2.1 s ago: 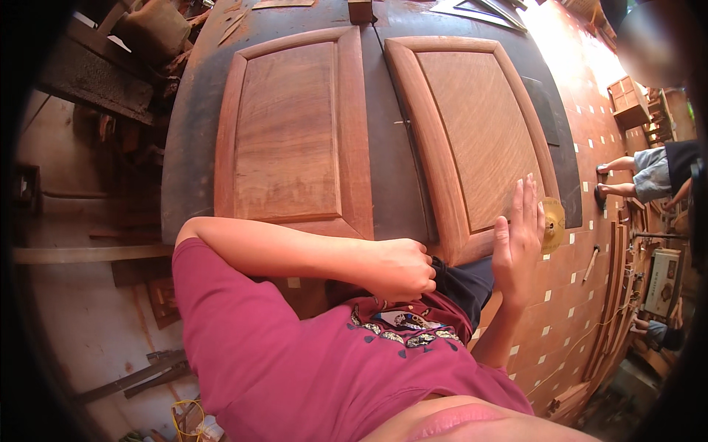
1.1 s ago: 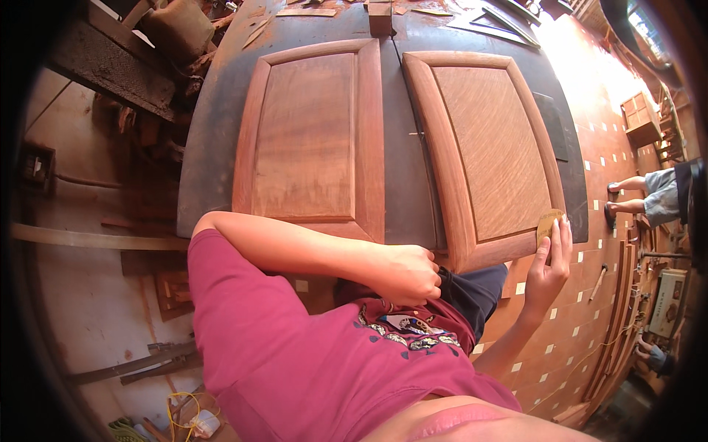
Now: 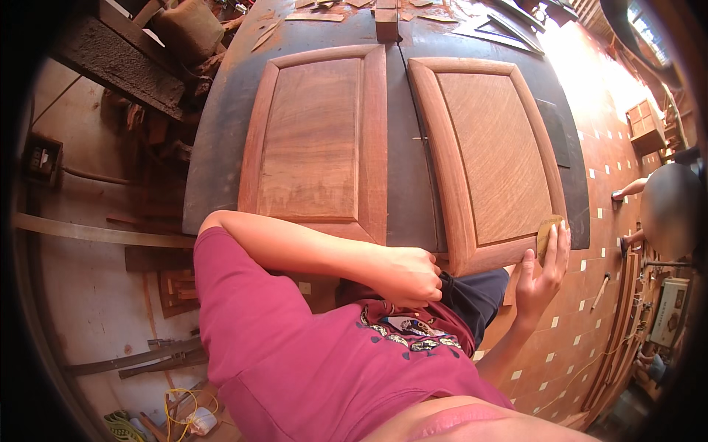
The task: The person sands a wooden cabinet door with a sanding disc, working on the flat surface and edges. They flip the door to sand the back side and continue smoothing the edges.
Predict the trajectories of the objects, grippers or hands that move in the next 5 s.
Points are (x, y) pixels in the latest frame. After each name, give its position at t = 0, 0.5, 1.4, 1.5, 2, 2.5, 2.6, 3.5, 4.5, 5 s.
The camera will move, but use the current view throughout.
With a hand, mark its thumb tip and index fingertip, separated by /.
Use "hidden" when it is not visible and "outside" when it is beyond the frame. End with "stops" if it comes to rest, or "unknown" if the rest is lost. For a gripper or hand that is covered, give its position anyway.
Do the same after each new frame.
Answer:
round yellow sanding disc: (551, 238) (553, 240) (466, 247) (457, 247) (489, 195) (452, 80) (451, 81) (528, 185) (470, 100) (469, 109)
left hand: (419, 305)/(421, 294) (420, 306)/(420, 294) (417, 307)/(419, 297) (411, 301)/(414, 292) (406, 297)/(408, 289) stops
right hand: (530, 250)/(554, 225) (542, 248)/(558, 226) (453, 267)/(470, 238) (444, 268)/(457, 239) (480, 210)/(490, 177) (448, 90)/(450, 67) (448, 89)/(449, 67) (522, 200)/(524, 170) (472, 118)/(461, 94) (473, 124)/(472, 100)

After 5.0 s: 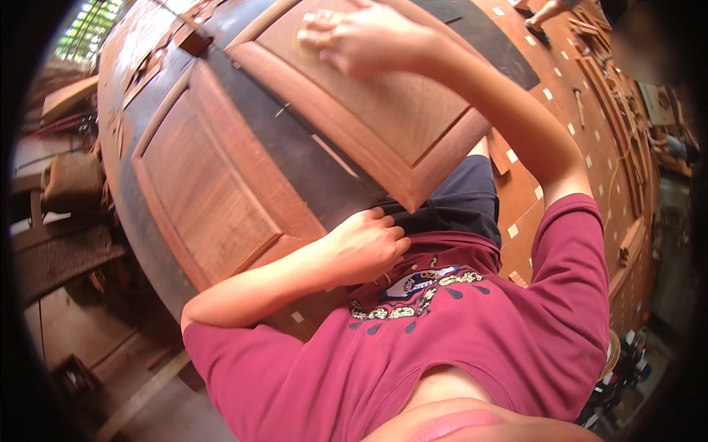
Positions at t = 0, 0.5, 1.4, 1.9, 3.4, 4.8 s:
round yellow sanding disc: (313, 42) (341, 72) (323, 2) (394, 49) (433, 98) (419, 58)
right hand: (327, 52)/(310, 33) (349, 90)/(340, 66) (332, 6)/(331, 4) (412, 65)/(383, 42) (434, 110)/(428, 92) (419, 67)/(427, 52)

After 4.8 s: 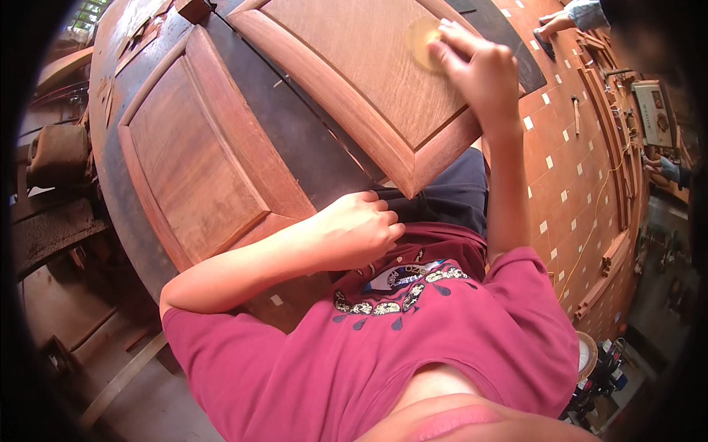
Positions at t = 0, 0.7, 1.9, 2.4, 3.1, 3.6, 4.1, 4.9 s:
round yellow sanding disc: (429, 44) (395, 84) (411, 68) (427, 21) (355, 88) (354, 22) outside (286, 30)
left hand: (382, 244)/(383, 234) (386, 244)/(383, 235) (388, 244)/(382, 236) (387, 245)/(383, 234) (389, 246)/(382, 236) (390, 247)/(385, 237) (389, 244)/(384, 234) (390, 248)/(412, 192)
right hand: (428, 54)/(437, 40) (396, 82)/(395, 62) (423, 69)/(419, 53) (429, 28)/(435, 22) (372, 69)/(364, 55) (361, 17)/(356, 11) outside (288, 34)/(293, 25)

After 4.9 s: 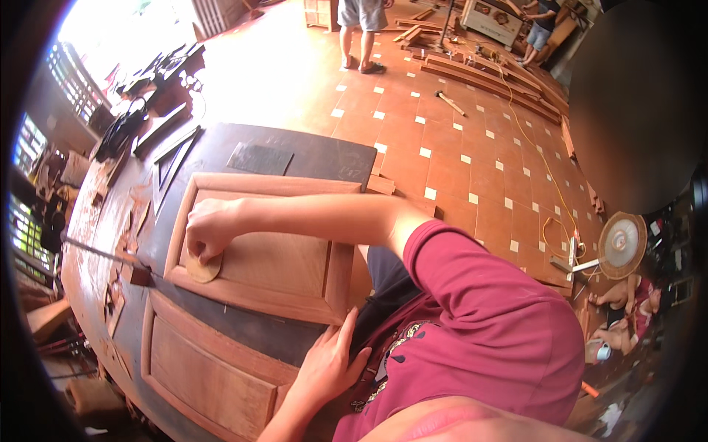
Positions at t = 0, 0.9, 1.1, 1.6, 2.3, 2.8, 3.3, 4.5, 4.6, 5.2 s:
round yellow sanding disc: (204, 263) (202, 263) (210, 252) (207, 260) (216, 253) (218, 252) (224, 249) (223, 249) (223, 249) (208, 223)
left hand: (369, 354)/(353, 311) (355, 353)/(347, 308) (352, 352)/(346, 309) (355, 351)/(345, 311) (367, 354)/(354, 313) stops
right hand: (206, 265)/(205, 257) (201, 265)/(200, 256) (201, 260)/(203, 249) (221, 273)/(195, 258) (237, 267)/(198, 247) (234, 266)/(200, 237) (234, 267)/(209, 230) (231, 260)/(207, 230) (232, 261)/(206, 230) (211, 242)/(195, 197)

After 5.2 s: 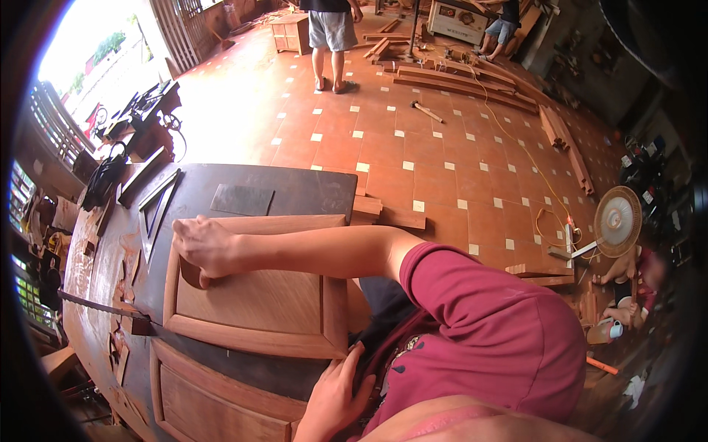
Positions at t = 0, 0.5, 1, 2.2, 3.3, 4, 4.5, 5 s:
round yellow sanding disc: (200, 269) (207, 284) (220, 279) (217, 309) (181, 310) (230, 340) (323, 350) (293, 225)
left hand: (373, 379)/(358, 345) (375, 378)/(361, 344) (384, 375)/(370, 343) (385, 374)/(371, 344) (378, 368)/(363, 337) (380, 372)/(367, 340) (380, 373)/(367, 341) (385, 371)/(369, 342)
right hand: (206, 287)/(184, 244) (216, 297)/(188, 255) (214, 285)/(203, 256) (211, 302)/(214, 290) (177, 309)/(178, 296) (227, 344)/(223, 334) (324, 355)/(326, 344) (252, 217)/(263, 213)

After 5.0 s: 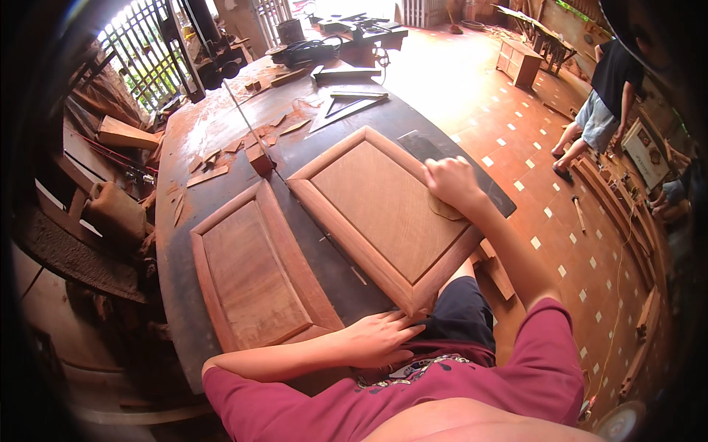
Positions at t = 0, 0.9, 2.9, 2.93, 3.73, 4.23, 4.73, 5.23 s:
round yellow sanding disc: (447, 201) (440, 208) (453, 209) (452, 210) (452, 197) (430, 167) (430, 180) (454, 218)
left hand: (411, 355)/(422, 325) (390, 351)/(418, 322) (398, 360)/(415, 331) (398, 360)/(415, 331) (405, 355)/(419, 327) stops
right hand: (424, 169)/(432, 174) (407, 173)/(424, 183) (461, 220)/(463, 204) (461, 220)/(462, 203) (454, 209)/(450, 177) (428, 168)/(426, 161) (432, 189)/(423, 171) (459, 229)/(449, 206)

